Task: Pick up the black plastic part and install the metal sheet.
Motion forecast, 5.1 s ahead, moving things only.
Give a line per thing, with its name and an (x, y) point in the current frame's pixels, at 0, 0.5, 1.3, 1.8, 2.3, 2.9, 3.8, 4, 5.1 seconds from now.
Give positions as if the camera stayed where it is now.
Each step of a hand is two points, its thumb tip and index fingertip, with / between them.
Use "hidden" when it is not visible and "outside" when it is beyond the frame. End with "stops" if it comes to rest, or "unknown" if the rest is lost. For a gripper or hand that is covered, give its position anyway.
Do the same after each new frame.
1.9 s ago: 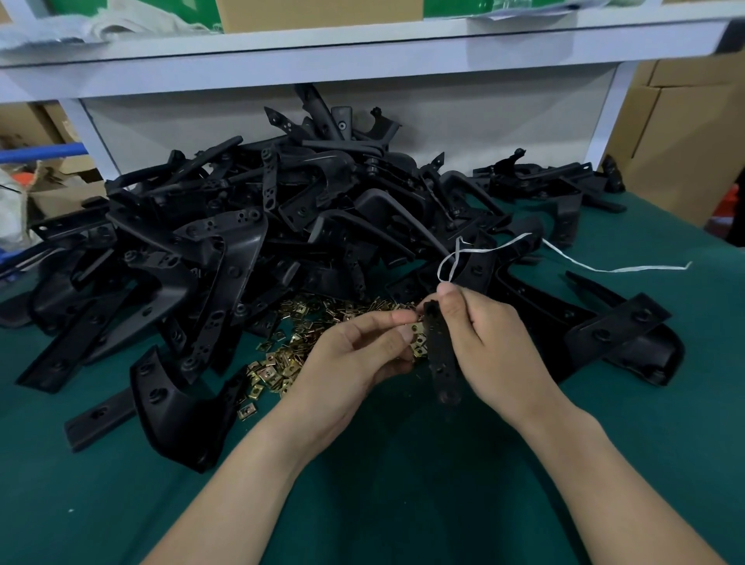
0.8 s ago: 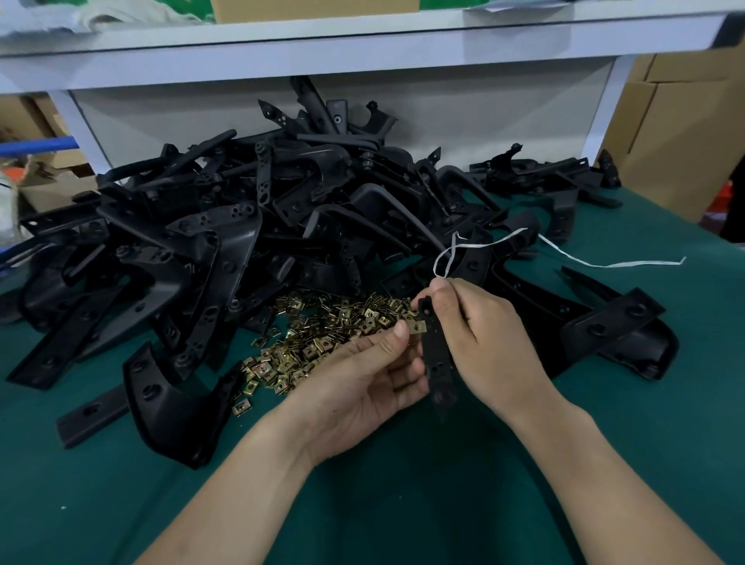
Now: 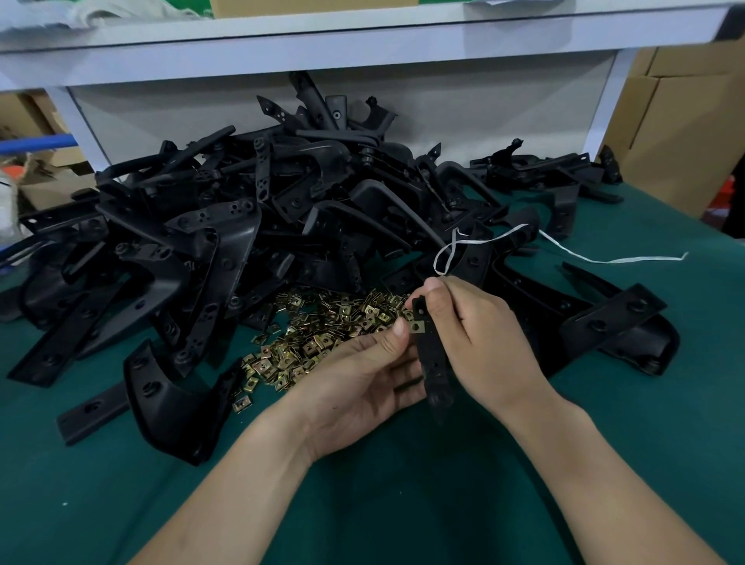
black plastic part: (433, 352) (429, 357) (429, 355) (423, 356) (422, 360) (422, 360) (443, 333) (444, 330) (451, 329)
brass metal clip: (417, 326) (420, 331) (421, 328) (416, 330) (414, 332) (414, 332) (440, 305) (441, 303) (448, 299)
brass metal clip: hidden hidden hidden hidden hidden (338, 316) hidden hidden (422, 329)
left hand: (409, 323)/(439, 338) (412, 323)/(439, 339) (413, 329)/(440, 336) (396, 311)/(424, 331) (361, 331)/(343, 307) (348, 317)/(341, 315) (407, 324)/(432, 318) (407, 324)/(428, 311) (414, 321)/(433, 311)
right hand: (436, 282)/(411, 303) (430, 287)/(410, 308) (434, 282)/(412, 300) (427, 290)/(419, 317) (424, 293)/(418, 324) (424, 293)/(426, 329) (458, 269)/(436, 294) (461, 268)/(441, 298) (466, 262)/(453, 305)

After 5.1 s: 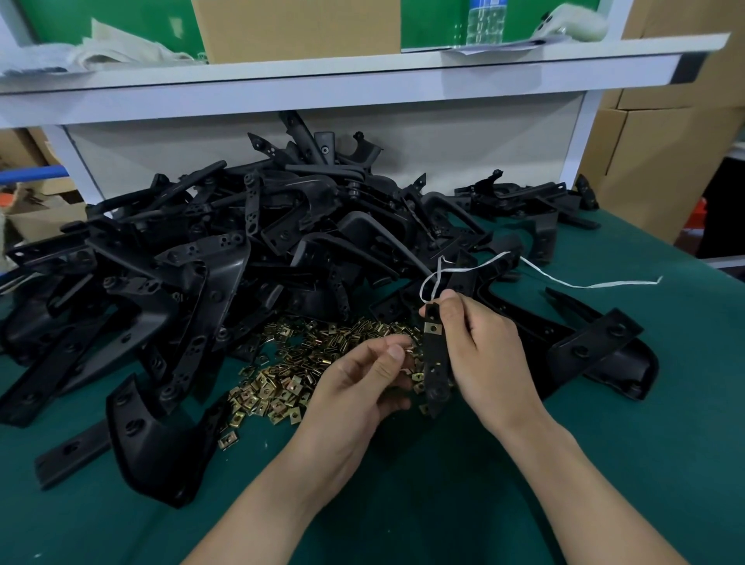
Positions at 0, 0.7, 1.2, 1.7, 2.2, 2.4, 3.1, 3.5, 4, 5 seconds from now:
brass metal clip: (433, 328) (435, 326) (433, 328) (430, 333) (426, 337) stops
brass metal clip: (407, 360) (425, 366) (423, 370) (423, 375) (427, 379) stops
left hand: (400, 353)/(418, 341) (419, 372)/(425, 356) (413, 366)/(436, 380) (413, 371)/(442, 389) (419, 373)/(445, 388) (418, 374)/(446, 391) (419, 376)/(445, 385) (423, 382)/(444, 391) (422, 374)/(445, 376) (422, 375)/(444, 377)
right hand: (449, 293)/(438, 334) (454, 292)/(436, 328) (452, 292)/(430, 324) (454, 294)/(422, 309) (450, 296)/(421, 315) (451, 297)/(418, 313) (451, 293)/(421, 310) (447, 299)/(416, 315) stops

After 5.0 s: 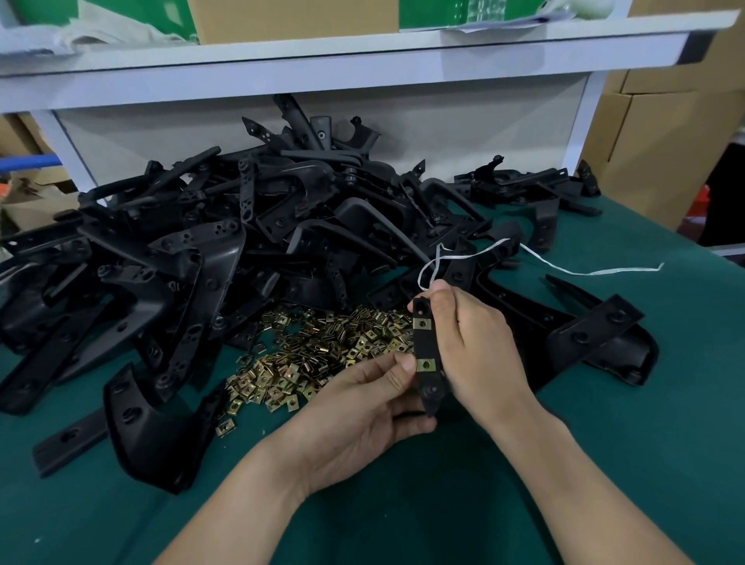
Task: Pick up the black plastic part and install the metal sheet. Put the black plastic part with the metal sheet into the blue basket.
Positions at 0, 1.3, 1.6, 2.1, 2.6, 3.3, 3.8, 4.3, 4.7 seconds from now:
black plastic part: (428, 348) (435, 394) (688, 498) hidden hidden hidden hidden hidden hidden
brass metal clip: (423, 324) (429, 363) hidden hidden hidden hidden hidden hidden hidden
brass metal clip: (426, 365) (432, 414) hidden hidden hidden hidden hidden hidden hidden
black plastic part: (459, 270) (459, 270) (459, 270) (459, 270) (459, 270) (459, 270) (459, 270) (447, 290) (401, 283)
left hand: (420, 362)/(442, 364) (412, 372)/(447, 383) (667, 463)/(725, 498) unknown
right hand: (445, 285)/(416, 304) (454, 316)/(439, 337) (723, 402)/(671, 410) unknown

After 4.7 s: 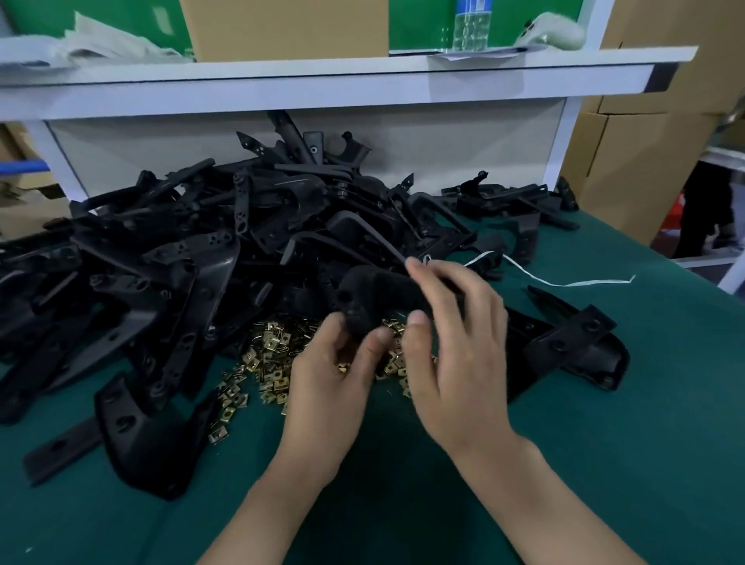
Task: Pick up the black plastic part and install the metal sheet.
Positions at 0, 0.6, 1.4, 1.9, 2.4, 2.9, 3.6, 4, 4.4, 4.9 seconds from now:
black plastic part: (390, 295) (410, 384) (412, 391) (404, 404) (404, 416) (402, 420) (407, 408) (406, 405) (417, 382) (416, 385)
brass metal clip: hidden hidden hidden hidden hidden (374, 343) (375, 331) (374, 330) (383, 347) (395, 359)
left hand: (383, 329)/(380, 344) (333, 348)/(311, 329) (317, 349)/(307, 356) (368, 347)/(373, 354) (364, 342)/(369, 368) (375, 339)/(377, 340) (371, 341)/(378, 323) (368, 339)/(376, 322) (376, 342)/(387, 356) (388, 351)/(402, 366)
right hand: (421, 307)/(416, 261) (400, 331)/(387, 345) (410, 320)/(400, 370) (383, 339)/(381, 353) (379, 345)/(375, 352) (376, 352)/(370, 349) (384, 336)/(371, 332) (388, 332)/(374, 332) (423, 316)/(400, 311) (421, 322)/(398, 317)

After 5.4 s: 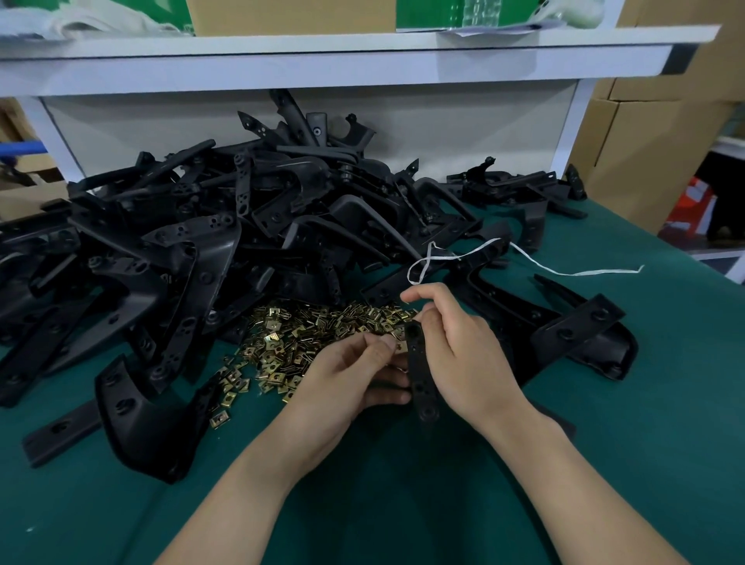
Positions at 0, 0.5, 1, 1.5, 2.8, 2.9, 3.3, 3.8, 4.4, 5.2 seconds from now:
black plastic part: (420, 372) (421, 372) (422, 374) (418, 376) (416, 383) (415, 384) (415, 384) (415, 385) (416, 387) (424, 375)
brass metal clip: (400, 346) (401, 345) (403, 348) (403, 352) (407, 356) (406, 357) (407, 355) (410, 355) (414, 352) (420, 348)
left hand: (395, 337)/(406, 355) (393, 334)/(412, 348) (397, 337)/(414, 354) (399, 338)/(414, 359) (403, 350)/(410, 370) (402, 353)/(410, 371) (402, 353)/(408, 369) (405, 349)/(415, 373) (413, 346)/(422, 374) (408, 339)/(433, 355)
right hand: (427, 309)/(404, 300) (429, 308)/(404, 289) (429, 310)/(405, 289) (424, 315)/(400, 288) (423, 319)/(397, 295) (423, 321)/(395, 296) (422, 320)/(396, 304) (425, 322)/(395, 305) (425, 323)/(394, 303) (440, 308)/(415, 282)

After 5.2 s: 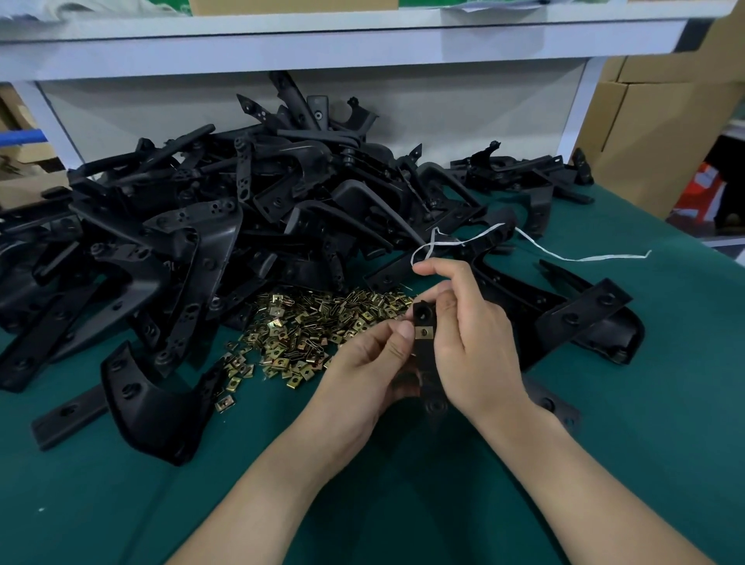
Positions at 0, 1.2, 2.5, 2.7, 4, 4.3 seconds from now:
black plastic part: (428, 359) (408, 380) (414, 362) (412, 363) (428, 344) (435, 336)
brass metal clip: (424, 332) (399, 355) (406, 339) (405, 339) (421, 319) (429, 311)
brass metal clip: hidden hidden (339, 307) (343, 307) (398, 328) (412, 342)
left hand: (412, 323)/(438, 339) (341, 335)/(339, 330) (329, 308)/(338, 298) (339, 308)/(347, 297) (395, 334)/(406, 320) (406, 345)/(419, 333)
right hand: (445, 292)/(419, 266) (412, 316)/(384, 293) (425, 301)/(409, 266) (424, 302)/(407, 268) (445, 285)/(423, 260) (454, 277)/(432, 252)

